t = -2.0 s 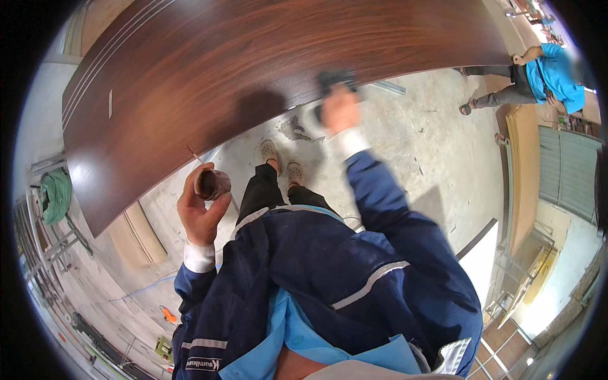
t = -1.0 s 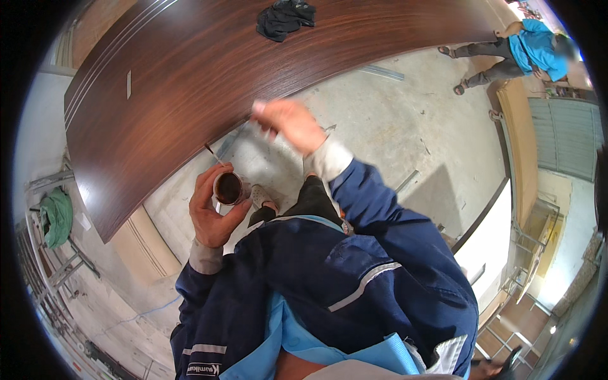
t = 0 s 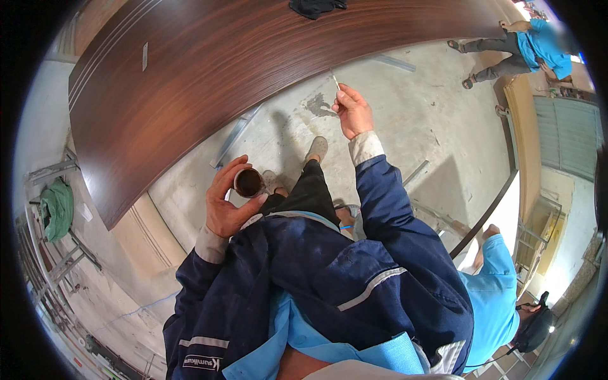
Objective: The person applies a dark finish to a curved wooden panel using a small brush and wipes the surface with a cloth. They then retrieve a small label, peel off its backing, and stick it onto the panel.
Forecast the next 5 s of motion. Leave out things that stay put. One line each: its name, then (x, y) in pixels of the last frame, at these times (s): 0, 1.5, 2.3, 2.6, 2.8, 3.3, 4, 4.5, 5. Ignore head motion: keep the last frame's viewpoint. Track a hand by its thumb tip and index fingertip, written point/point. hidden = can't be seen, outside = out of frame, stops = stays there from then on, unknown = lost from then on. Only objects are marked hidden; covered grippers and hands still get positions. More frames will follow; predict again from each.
small cup of dark finish: (249, 182) (226, 189) (236, 181) (234, 176) (244, 178) (252, 179) (210, 207) (198, 218) (192, 219)
small thin brush: (336, 84) (273, 111) (249, 177) (277, 113) (280, 100) (305, 102) (267, 117) (236, 129) (236, 131)
left hand: (261, 199)/(249, 164) (240, 201)/(224, 178) (245, 188)/(230, 169) (247, 183)/(228, 164) (256, 187)/(238, 168) (265, 186)/(247, 167) (222, 216)/(207, 196) (209, 227)/(194, 207) (204, 228)/(188, 209)
right hand: (340, 91)/(338, 86) (278, 118)/(279, 116) (261, 176)/(262, 171) (284, 123)/(286, 120) (288, 110)/(290, 108) (307, 99)/(310, 96) (268, 121)/(272, 119) (242, 137)/(245, 135) (238, 138)/(243, 136)

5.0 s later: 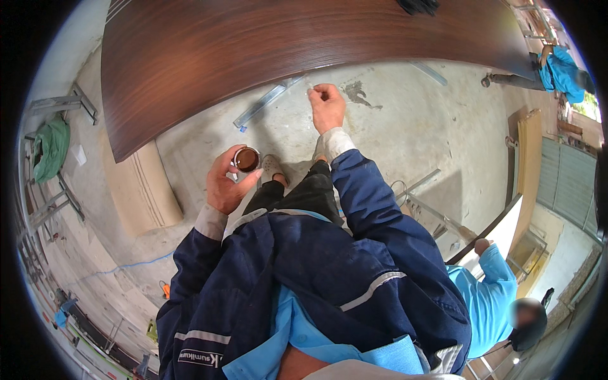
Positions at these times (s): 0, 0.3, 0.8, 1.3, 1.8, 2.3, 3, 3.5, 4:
small cup of dark finish: (246, 160) (241, 161) (234, 163) (253, 147) (240, 144) (210, 153) (198, 149) (199, 157) (197, 162)
small thin brush: (309, 84) (288, 90) (292, 85) (375, 70) (294, 91) (237, 143) (246, 126) (318, 83) (291, 88)
left hand: (258, 173)/(244, 147) (252, 172)/(239, 147) (246, 176)/(233, 151) (266, 161)/(254, 136) (250, 159)/(240, 133) (216, 165)/(210, 142) (205, 161)/(196, 138) (208, 170)/(198, 144) (207, 177)/(196, 150)
right hand: (310, 91)/(314, 91) (295, 97)/(299, 97) (295, 94)/(299, 91) (376, 74)/(377, 74) (299, 94)/(300, 93) (250, 150)/(252, 146) (252, 132)/(255, 128) (316, 94)/(317, 94) (290, 100)/(293, 98)

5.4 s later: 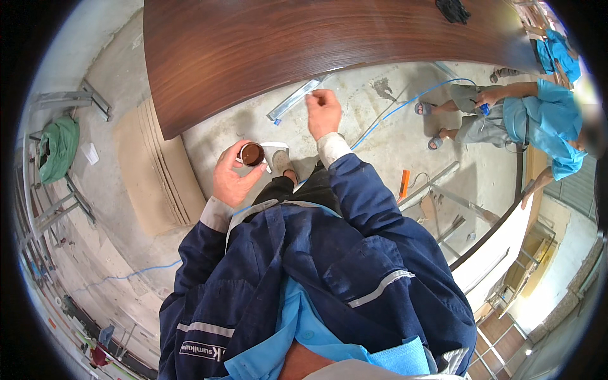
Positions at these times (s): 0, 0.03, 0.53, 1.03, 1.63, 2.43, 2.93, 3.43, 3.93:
small cup of dark finish: (251, 154) (250, 154) (273, 134) (361, 91) (403, 70) (419, 66) (386, 23) (403, 43) (412, 83)
small thin brush: (307, 90) (301, 94) (386, 70) (428, 64) (442, 66) (411, 47) (377, 0) (391, 17) (401, 55)
black cloth: (452, 10) (452, 10) (452, 10) (452, 10) (452, 10) (452, 10) (434, 3) (404, 46) (422, 48)
left hand: (263, 167)/(250, 142) (263, 168)/(250, 142) (283, 148)/(273, 122) (370, 107)/(362, 80) (411, 85)/(401, 58) (426, 82)/(421, 60) (395, 37)/(388, 16) (412, 58)/(400, 33) (421, 99)/(408, 70)
right hand: (304, 98)/(305, 97) (301, 99)/(303, 98) (388, 74)/(387, 74) (428, 68)/(428, 68) (442, 68)/(442, 68) (415, 56)/(411, 51) (441, 2)/outside (412, 60)/(411, 56) (419, 56)/(424, 52)

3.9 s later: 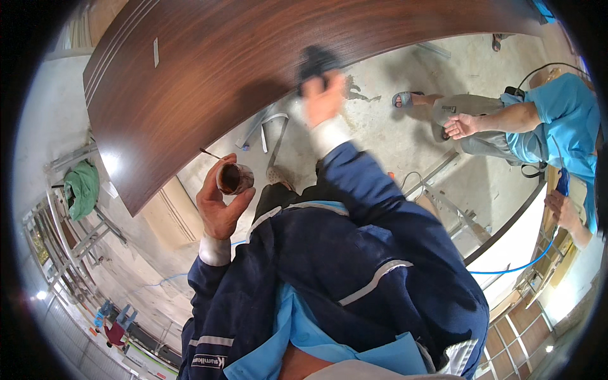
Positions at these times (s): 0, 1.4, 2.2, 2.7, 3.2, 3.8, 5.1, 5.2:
small cup of dark finish: (234, 179) (207, 189) (202, 192) (148, 224) (135, 247) (147, 256) (154, 231) (155, 232)
small thin brush: (211, 154) (195, 159) (192, 164) (137, 206) (125, 234) (149, 242) (154, 227) (151, 237)
black cloth: (318, 66) (279, 97) (271, 106) (186, 175) (152, 116) stops
left hand: (249, 192)/(232, 159) (215, 204)/(210, 172) (212, 208)/(206, 175) (155, 235)/(148, 213) (142, 256)/(134, 237) (154, 266)/(147, 249) (159, 240)/(152, 223) (160, 239)/(153, 224)
right hand: (312, 82)/(321, 71) (284, 95)/(291, 91) (280, 97)/(284, 95) (181, 177)/(185, 170) (135, 200)/(145, 182) (157, 239)/(156, 239) (158, 231)/(160, 226) (154, 239)/(154, 235)

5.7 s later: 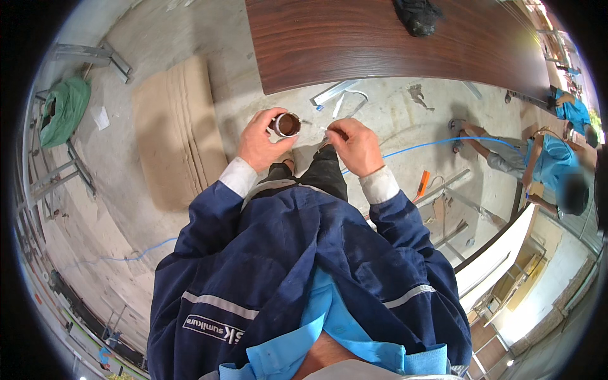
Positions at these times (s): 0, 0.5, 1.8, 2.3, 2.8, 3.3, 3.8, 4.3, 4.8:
small cup of dark finish: (286, 124) (277, 128) (248, 138) (243, 141) (234, 154) (240, 153) (242, 153) (234, 157) (255, 139)
small thin brush: (315, 125) (346, 86) (336, 91) (300, 95) (313, 98) (326, 101) (354, 92) (278, 109) (339, 96)
left hand: (294, 137)/(285, 112) (289, 142)/(278, 115) (260, 150)/(247, 125) (257, 153)/(243, 129) (248, 165)/(234, 141) (253, 164)/(240, 139) (253, 164)/(241, 140) (249, 168)/(234, 144) (268, 154)/(260, 127)
right hand: (330, 134)/(332, 130) (351, 98)/(351, 99) (330, 102)/(331, 101) (300, 107)/(302, 107) (310, 111)/(312, 111) (326, 106)/(326, 106) (351, 101)/(354, 101) (278, 114)/(282, 114) (341, 100)/(341, 99)

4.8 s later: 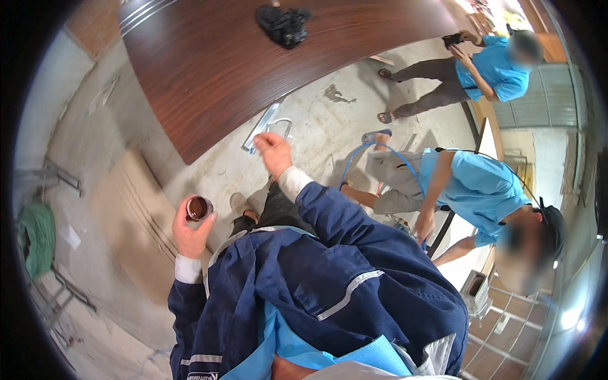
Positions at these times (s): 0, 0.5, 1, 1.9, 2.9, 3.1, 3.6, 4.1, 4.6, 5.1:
small cup of dark finish: (198, 208) (220, 175) (197, 165) (168, 152) (105, 254) (100, 258) (111, 296) (135, 363) outside outside
small thin brush: (252, 137) (213, 151) (179, 139) (145, 128) (89, 255) (87, 263) (107, 308) (136, 370) outside outside
black cloth: (283, 26) (283, 26) (280, 23) (399, 47) (217, 47) (222, 26) (94, 175) (85, 220) (100, 294) (121, 342)
left hand: (213, 216)/(197, 196) (231, 190)/(223, 165) (217, 174)/(195, 155) (183, 150)/(161, 140) (112, 247)/(100, 250) (105, 249)/(96, 256) (105, 285)/(108, 296) (129, 358)/(134, 363) outside outside
right hand: (255, 140)/(255, 139) (219, 155)/(214, 155) (277, 25)/(287, 11) (406, 53)/(406, 49) (225, 36)/(226, 29) (221, 33)/(227, 25) (82, 179)/(84, 176) (77, 238)/(77, 225) (57, 218)/(55, 210) (125, 350)/(121, 345)

